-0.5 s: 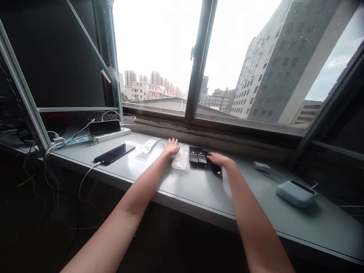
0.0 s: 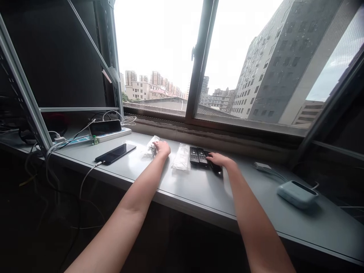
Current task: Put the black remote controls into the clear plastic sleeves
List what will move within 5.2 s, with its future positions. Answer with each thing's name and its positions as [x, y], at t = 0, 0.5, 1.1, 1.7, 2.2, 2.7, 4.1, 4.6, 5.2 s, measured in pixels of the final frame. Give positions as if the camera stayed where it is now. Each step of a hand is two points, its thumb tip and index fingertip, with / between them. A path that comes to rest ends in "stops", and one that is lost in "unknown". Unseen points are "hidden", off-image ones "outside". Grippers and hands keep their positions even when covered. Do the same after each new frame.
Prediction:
clear plastic sleeve: [150, 147] [149, 150] [162, 147] [164, 143] [167, 142] [164, 128] [179, 134] [180, 135] [186, 137]
black remote control: [151, 147] hidden hidden [164, 142] [168, 142] [164, 128] [180, 134] [181, 135] [187, 138]
left hand: [166, 149]/[163, 144] [162, 148]/[157, 141] [166, 144]/[155, 137] [167, 147]/[162, 142] [166, 146]/[164, 143] [167, 131]/[165, 133] [183, 132]/[183, 137] [183, 132]/[183, 136] [192, 136]/[191, 141]
right hand: [207, 157]/[208, 155] [207, 157]/[208, 155] [207, 157]/[208, 155] [207, 157]/[208, 155] [207, 157]/[208, 155] [208, 157]/[208, 155] [195, 142]/[192, 142] [197, 141]/[193, 139] [198, 143]/[193, 142]

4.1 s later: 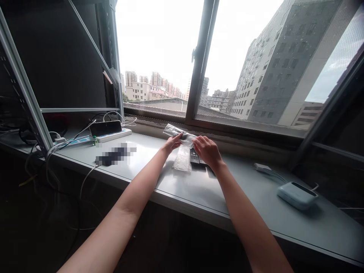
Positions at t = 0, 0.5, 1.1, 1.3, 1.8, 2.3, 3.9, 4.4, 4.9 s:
clear plastic sleeve: [180, 135] [180, 136] [187, 138] [189, 138] [189, 138] [190, 139] [186, 138] [185, 140] [179, 141]
black remote control: [181, 135] [182, 136] [187, 139] [190, 139] [190, 139] [190, 140] [187, 139] [185, 141] [181, 142]
left hand: [183, 133]/[183, 138] [184, 133]/[184, 137] [192, 137]/[191, 142] [194, 137]/[193, 143] [194, 137]/[194, 143] [194, 138]/[195, 143] [178, 135]/[186, 134] [176, 137]/[181, 137] [167, 138]/[172, 138]

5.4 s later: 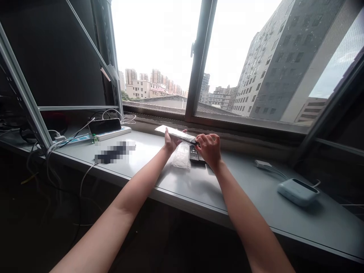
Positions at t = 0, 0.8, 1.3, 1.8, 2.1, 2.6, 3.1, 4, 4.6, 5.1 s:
clear plastic sleeve: [175, 133] [167, 136] [172, 137] [181, 150] [184, 152] [182, 157] stops
black remote control: [183, 138] [189, 132] [211, 130] [221, 135] [220, 136] [220, 137] [217, 152] [212, 156] stops
left hand: [166, 127]/[178, 128] [161, 140]/[164, 138] [167, 130]/[174, 128] [181, 144]/[183, 139] [185, 147]/[188, 144] [188, 152]/[188, 147] [189, 153]/[189, 149] [175, 140]/[179, 140] [175, 141]/[177, 143] [177, 142]/[179, 145]
right hand: [197, 142]/[196, 142] [203, 135]/[204, 133] [220, 129]/[223, 130] [224, 131]/[227, 131] [222, 133]/[224, 133] [223, 135]/[225, 134] [223, 155]/[224, 154] [221, 157]/[220, 157] [228, 154]/[226, 154] [228, 159]/[228, 163]

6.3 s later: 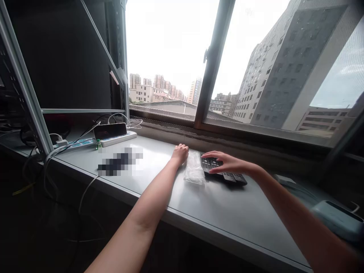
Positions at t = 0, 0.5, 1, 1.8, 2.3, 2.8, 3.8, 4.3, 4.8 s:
clear plastic sleeve: [194, 166] [195, 162] [202, 146] [198, 148] [199, 150] [201, 149] [190, 148] [195, 147] [201, 145]
right hand: [209, 171]/[202, 159] [204, 158]/[201, 160] [218, 150]/[215, 151] [208, 160]/[206, 150] [213, 159]/[210, 148] [214, 160]/[209, 148] [209, 166]/[196, 158] [213, 162]/[202, 152] [215, 160]/[206, 150]

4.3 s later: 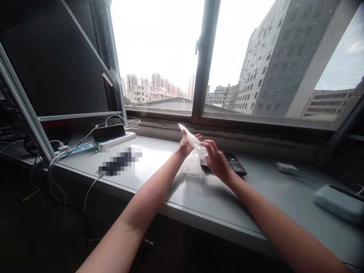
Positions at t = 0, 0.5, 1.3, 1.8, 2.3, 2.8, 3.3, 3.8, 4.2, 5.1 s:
clear plastic sleeve: [193, 141] [198, 138] [181, 139] [179, 134] stops
black remote control: [236, 164] [236, 164] [236, 164] [236, 164] [236, 163] [237, 154] [226, 144] [234, 138] [232, 147] [227, 132]
left hand: [183, 129]/[193, 130] [196, 131]/[203, 134] [180, 132]/[184, 134] [181, 129]/[183, 134] [179, 129]/[183, 132] [176, 129]/[183, 131] stops
right hand: [211, 155]/[199, 146] [213, 152]/[204, 143] [215, 148]/[214, 143] [231, 159]/[232, 157] [231, 161]/[233, 158] [232, 151]/[231, 154] [229, 139]/[221, 140] [236, 137]/[234, 137] [226, 143]/[229, 142] [223, 143]/[230, 133]

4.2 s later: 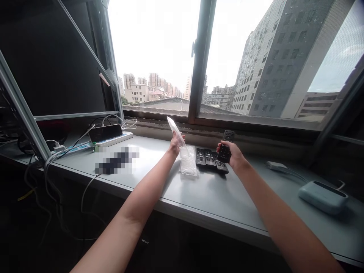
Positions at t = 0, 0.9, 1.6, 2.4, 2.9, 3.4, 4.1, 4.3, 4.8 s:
clear plastic sleeve: [176, 133] [176, 132] [177, 132] [176, 133] [176, 133] [166, 134] [164, 135] [161, 134] [166, 137]
black remote control: [226, 146] [221, 132] [219, 135] [225, 139] [218, 135] [195, 144] [189, 152] [190, 153] [189, 150]
left hand: [174, 129]/[182, 131] [172, 130]/[182, 131] [172, 129]/[182, 130] [172, 130]/[182, 131] [172, 129]/[181, 131] [159, 131]/[169, 130] [156, 132]/[165, 130] [153, 133]/[164, 130] [159, 134]/[167, 131]
right hand: [221, 143]/[223, 142] [218, 143]/[225, 133] [221, 134]/[218, 136] [228, 135]/[222, 140] [217, 132]/[215, 139] [200, 150]/[198, 147] [197, 160]/[195, 153] [197, 161]/[195, 154] [196, 158]/[195, 151]

